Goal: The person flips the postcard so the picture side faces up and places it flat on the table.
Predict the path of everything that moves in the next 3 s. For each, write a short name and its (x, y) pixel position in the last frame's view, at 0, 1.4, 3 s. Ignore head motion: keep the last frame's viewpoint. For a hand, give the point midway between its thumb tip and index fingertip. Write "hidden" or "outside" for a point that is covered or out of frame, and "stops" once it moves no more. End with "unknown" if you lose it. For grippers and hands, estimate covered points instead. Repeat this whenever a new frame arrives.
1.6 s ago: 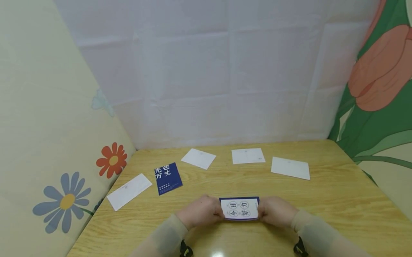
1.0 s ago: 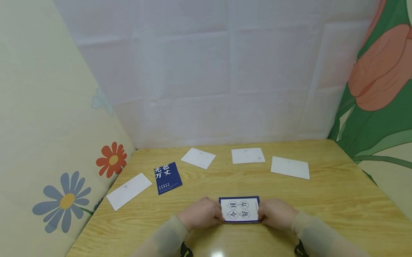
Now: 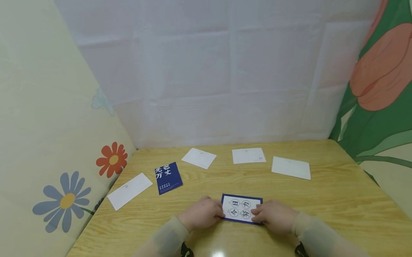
blue-bordered postcard with four circled characters: (242, 209) (249, 207) (274, 201)
white postcard with dark calligraphy: (199, 158) (199, 158) (206, 169)
left hand: (211, 216) (201, 176) (204, 184)
right hand: (241, 219) (248, 220) (273, 216)

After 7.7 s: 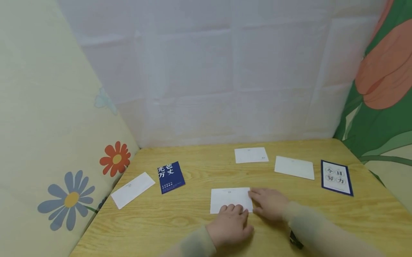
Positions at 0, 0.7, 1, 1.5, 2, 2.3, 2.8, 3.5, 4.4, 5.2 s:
white postcard with dark calligraphy: (232, 201) (233, 200) (235, 201) (238, 203) (242, 207) (244, 211) (246, 214) (245, 214) (244, 210) (244, 210)
left hand: (237, 216) (219, 211) (209, 201) (211, 203) (216, 208) (217, 212) (219, 215) (217, 209) (215, 204) (215, 203)
right hand: (236, 199) (235, 203) (236, 204) (239, 205) (244, 210) (246, 213) (248, 216) (246, 209) (245, 202) (244, 201)

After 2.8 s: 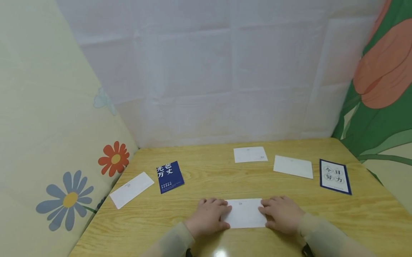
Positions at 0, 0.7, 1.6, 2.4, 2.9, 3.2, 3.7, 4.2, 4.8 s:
white postcard with dark calligraphy: (245, 213) (244, 213) (243, 210) (243, 209) (243, 209) (243, 209) (243, 208) (242, 204) (242, 196)
left hand: (218, 214) (216, 208) (214, 203) (214, 202) (216, 202) (215, 200) (214, 197) (214, 192) (212, 186)
right hand: (247, 215) (245, 208) (244, 201) (244, 200) (242, 201) (241, 199) (242, 196) (242, 191) (242, 185)

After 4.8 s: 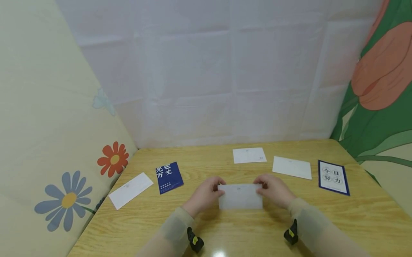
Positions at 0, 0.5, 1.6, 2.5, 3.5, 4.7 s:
left hand: (211, 187) (211, 187) (209, 193) (210, 206) (211, 214) (209, 208)
right hand: (241, 186) (241, 185) (242, 192) (243, 206) (243, 213) (235, 219)

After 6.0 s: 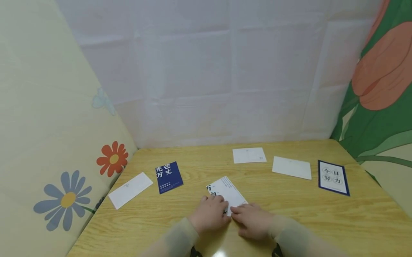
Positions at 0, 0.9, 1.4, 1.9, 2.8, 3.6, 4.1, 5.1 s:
white postcard with dark calligraphy: (227, 196) (218, 186) (213, 181) (210, 177) (205, 171) (202, 168) stops
white postcard: (292, 168) (292, 168) (292, 168) (292, 167) (289, 174) (273, 182) (260, 189) (248, 201)
left hand: (216, 208) (207, 199) (202, 193) (199, 189) (194, 182) (193, 179) (199, 180) (212, 193)
right hand: (220, 222) (249, 194) (272, 181) (278, 177) (275, 187) (262, 197) (250, 205) (239, 220)

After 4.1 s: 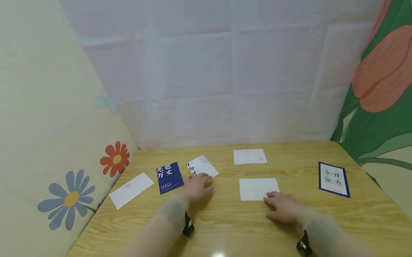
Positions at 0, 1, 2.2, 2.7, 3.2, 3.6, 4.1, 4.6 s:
white postcard: (259, 189) (248, 201) (245, 213) stops
left hand: (200, 180) (213, 193) (215, 207) stops
right hand: (250, 205) (239, 220) (241, 230) (245, 213) (245, 205) (245, 205) (245, 204) (244, 201)

